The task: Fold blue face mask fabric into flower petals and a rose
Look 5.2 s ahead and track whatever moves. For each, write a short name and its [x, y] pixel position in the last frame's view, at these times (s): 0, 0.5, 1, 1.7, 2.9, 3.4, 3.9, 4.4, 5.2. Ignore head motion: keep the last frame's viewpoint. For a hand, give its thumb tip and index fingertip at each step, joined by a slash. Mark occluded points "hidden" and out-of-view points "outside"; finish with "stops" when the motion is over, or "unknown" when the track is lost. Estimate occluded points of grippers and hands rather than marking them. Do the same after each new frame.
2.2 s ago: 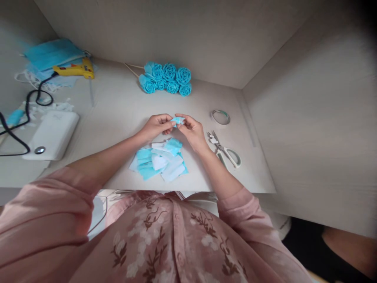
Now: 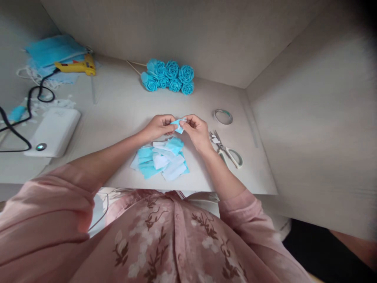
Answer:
left hand: [180, 128]/[174, 128] [180, 124]/[175, 125] [180, 120]/[174, 125] [179, 119]/[174, 120] [182, 124]/[176, 124] [181, 124]/[174, 125] [180, 124]/[174, 126] [177, 118]/[175, 124] [173, 114]/[174, 118]
right hand: [179, 121]/[181, 122] [181, 122]/[176, 122] [182, 122]/[175, 122] [184, 116]/[179, 109] stops

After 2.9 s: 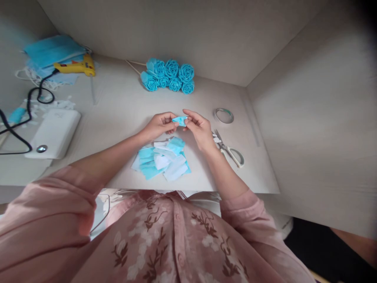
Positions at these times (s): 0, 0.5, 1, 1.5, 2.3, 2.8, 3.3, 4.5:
left hand: [183, 124]/[177, 124] [181, 124]/[175, 125] [181, 124]/[175, 126] [178, 118]/[176, 124] [174, 114]/[174, 118] [177, 122]/[177, 121] [175, 119]/[174, 121] [169, 108]/[165, 112]

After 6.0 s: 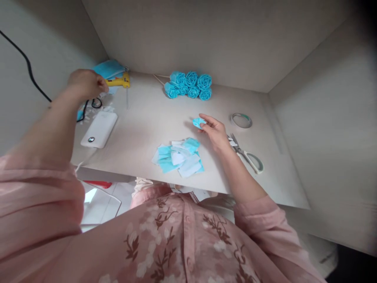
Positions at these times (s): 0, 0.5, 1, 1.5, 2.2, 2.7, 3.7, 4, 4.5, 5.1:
small folded blue mask fabric piece: [199, 123] [198, 122] [198, 121] [197, 122] [194, 123] [193, 126] [191, 122] stops
right hand: [198, 124]/[198, 115] [198, 124]/[197, 115] [200, 124]/[197, 114] [200, 122]/[198, 113] [196, 124]/[195, 115] [194, 126]/[193, 115] [233, 103]/[233, 92] [250, 131]/[246, 127] [236, 147]/[234, 146] [244, 144]/[243, 145]

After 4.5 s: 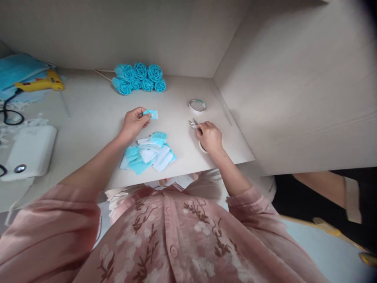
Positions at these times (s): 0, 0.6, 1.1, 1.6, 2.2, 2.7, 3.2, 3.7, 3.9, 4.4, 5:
small folded blue mask fabric piece: [151, 114] [154, 115] [157, 119] [156, 119] [152, 117] [157, 118] [157, 117] [160, 118] [160, 117] [157, 115] [156, 115]
left hand: [150, 116]/[148, 117] [153, 117]/[151, 118] [157, 120]/[153, 123] [156, 120]/[152, 123] [156, 118]/[152, 122] [158, 119]/[154, 123] [160, 121]/[155, 122] [161, 120]/[154, 125] [157, 113]/[156, 123] [156, 118]/[152, 122] [156, 117]/[152, 122]
right hand: [199, 129]/[197, 129] [204, 125]/[203, 126] [169, 119]/[164, 119] [163, 121]/[158, 122] [161, 126]/[157, 123] [156, 117]/[153, 107] [159, 115]/[158, 102] [161, 114]/[160, 102] [161, 114]/[161, 102] [193, 103]/[191, 99] [194, 122]/[194, 123]

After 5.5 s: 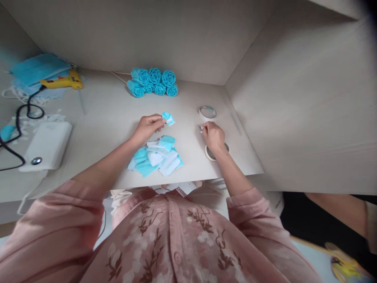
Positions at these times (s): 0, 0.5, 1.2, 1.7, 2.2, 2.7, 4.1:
small folded blue mask fabric piece: [168, 119] [168, 119] [170, 121] [172, 127] [174, 131] [172, 130] [172, 128]
left hand: [167, 121]/[165, 126] [168, 121]/[166, 126] [170, 123]/[168, 129] [172, 129]/[163, 136] [173, 132]/[165, 139] [171, 128]/[169, 133] [170, 121]/[169, 127]
right hand: [204, 128]/[202, 128] [202, 129]/[201, 130] [207, 122]/[205, 123] [179, 122]/[175, 123] [178, 127]/[174, 126] [177, 128]/[172, 128] [173, 128]/[171, 114]

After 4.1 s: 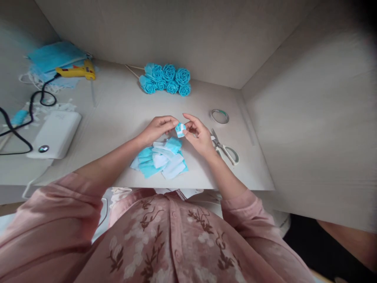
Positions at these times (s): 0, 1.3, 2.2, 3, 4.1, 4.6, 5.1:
left hand: [179, 123]/[178, 128] [175, 117]/[177, 124] [179, 128]/[175, 129] [180, 128]/[176, 129] [181, 130]/[176, 130] [180, 126]/[174, 125] [181, 131]/[176, 130]

